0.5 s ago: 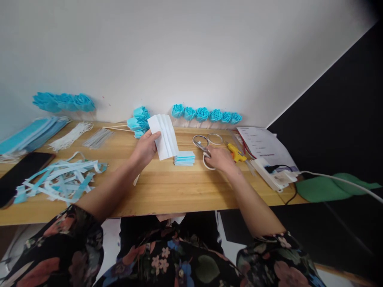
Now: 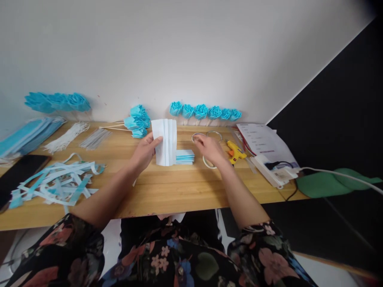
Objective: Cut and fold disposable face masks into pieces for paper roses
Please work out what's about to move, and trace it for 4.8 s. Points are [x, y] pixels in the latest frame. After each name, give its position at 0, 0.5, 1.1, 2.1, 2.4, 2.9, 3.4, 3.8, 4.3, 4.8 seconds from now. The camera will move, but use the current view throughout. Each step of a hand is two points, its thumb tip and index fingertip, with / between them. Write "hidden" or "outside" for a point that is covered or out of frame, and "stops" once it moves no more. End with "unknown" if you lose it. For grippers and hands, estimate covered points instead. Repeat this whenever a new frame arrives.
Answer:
blue and white face mask sheet: [165, 142] [170, 167] [170, 167] [168, 167] [167, 167] [174, 147] [177, 139] [176, 141] [177, 142] [177, 145]
tiny blue mask scrap: hidden hidden [191, 141] [61, 164] hidden hidden hidden hidden hidden hidden
left hand: [164, 137]/[165, 132] [165, 143]/[165, 137] [184, 140]/[186, 136] [81, 157]/[75, 162] [96, 151]/[92, 133] [173, 139]/[173, 140] [169, 130]/[166, 139] [164, 130]/[161, 140] [165, 132]/[164, 141] [169, 134]/[167, 144]
right hand: [197, 141]/[193, 138] [201, 142]/[200, 142] [193, 140]/[193, 143] [178, 153]/[181, 153] [177, 151]/[179, 151] [181, 128]/[177, 125] [187, 131]/[190, 142] [191, 132]/[195, 144] [189, 132]/[186, 138] [189, 133]/[192, 144]

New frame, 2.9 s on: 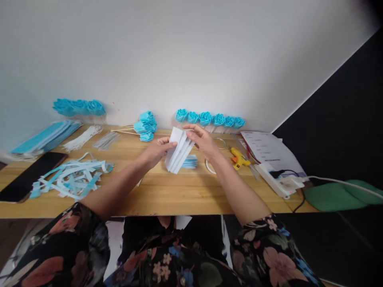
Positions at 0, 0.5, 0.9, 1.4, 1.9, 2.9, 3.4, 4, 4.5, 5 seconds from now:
blue and white face mask sheet: [179, 150] [182, 143] [181, 145] [181, 146] [182, 148] [180, 142] [180, 140] [175, 135] [178, 133] [179, 131]
left hand: [178, 143]/[178, 143] [175, 134]/[172, 143] [170, 134]/[166, 143] [171, 136]/[169, 144] [174, 138]/[172, 147] unknown
right hand: [186, 132]/[182, 130] [192, 135]/[194, 146] [195, 137]/[198, 149] [193, 137]/[190, 142] [193, 137]/[196, 149] [190, 137]/[191, 147] [194, 136]/[196, 148] [184, 140]/[186, 151] [194, 136]/[193, 146] [194, 136]/[193, 144]

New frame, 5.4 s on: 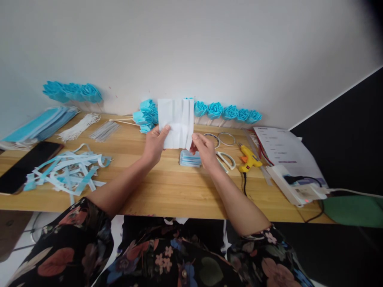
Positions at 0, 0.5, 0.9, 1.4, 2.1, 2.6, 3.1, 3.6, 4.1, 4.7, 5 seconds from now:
blue and white face mask sheet: [177, 124] [180, 127] [182, 123] [182, 121] [184, 130] [184, 130] [182, 132] [183, 129] [187, 136] [186, 137] [188, 140]
left hand: [171, 125]/[170, 131] [171, 125]/[170, 132] [181, 135]/[178, 129] [180, 136]/[176, 126] [178, 133]/[178, 127] [180, 139]/[180, 129] [183, 141]/[181, 134] [178, 144]/[179, 134] [180, 136]/[185, 133] [176, 131]/[174, 139] [179, 134]/[178, 142]
right hand: [192, 134]/[190, 144] [187, 141]/[190, 148] [194, 133]/[196, 145] [199, 130]/[199, 141] [200, 130]/[199, 141] [200, 130]/[198, 141] [198, 131]/[196, 139] [202, 129]/[198, 135] [200, 130]/[201, 140] [203, 129]/[205, 141] [204, 129]/[202, 138]

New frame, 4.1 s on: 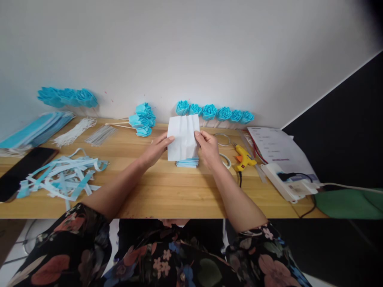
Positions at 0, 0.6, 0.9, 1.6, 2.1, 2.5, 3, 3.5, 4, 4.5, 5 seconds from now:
blue and white face mask sheet: [183, 138] [182, 139] [183, 141] [180, 148] [180, 147] [180, 148] [179, 147] [180, 147] stops
left hand: [176, 138]/[181, 134] [171, 133]/[170, 141] [175, 136]/[174, 144] [172, 133]/[172, 142] [169, 131]/[169, 138] [168, 130]/[171, 138] [170, 131]/[171, 137] [169, 131]/[171, 137] [175, 136]/[175, 139] [170, 133]/[170, 141] unknown
right hand: [195, 132]/[197, 141] [198, 130]/[200, 142] [198, 130]/[197, 139] [193, 133]/[198, 144] [197, 131]/[200, 143] [195, 132]/[199, 145] [196, 132]/[198, 144] [198, 132]/[201, 144] [199, 131]/[199, 142] [200, 131]/[204, 144] [198, 132]/[203, 145]

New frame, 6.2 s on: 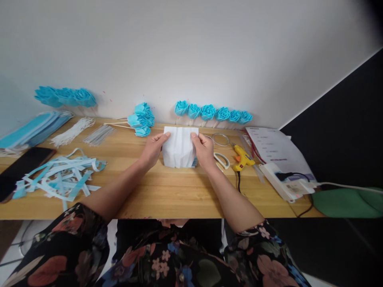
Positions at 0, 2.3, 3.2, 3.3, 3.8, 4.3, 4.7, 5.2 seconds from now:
blue and white face mask sheet: [180, 147] [178, 132] [177, 140] [175, 139] [176, 146] [173, 147] [182, 140] [175, 144]
left hand: [170, 133]/[172, 140] [168, 131]/[171, 135] [167, 133]/[166, 137] [167, 134]/[164, 137] [174, 138]/[172, 131] [171, 138]/[172, 129] [176, 139]/[177, 139] [174, 134]/[171, 140]
right hand: [193, 133]/[199, 145] [190, 134]/[193, 146] [190, 133]/[191, 142] [186, 137]/[185, 142] [189, 136]/[187, 141] [180, 144]/[182, 125] [189, 135]/[195, 147] [189, 134]/[192, 145]

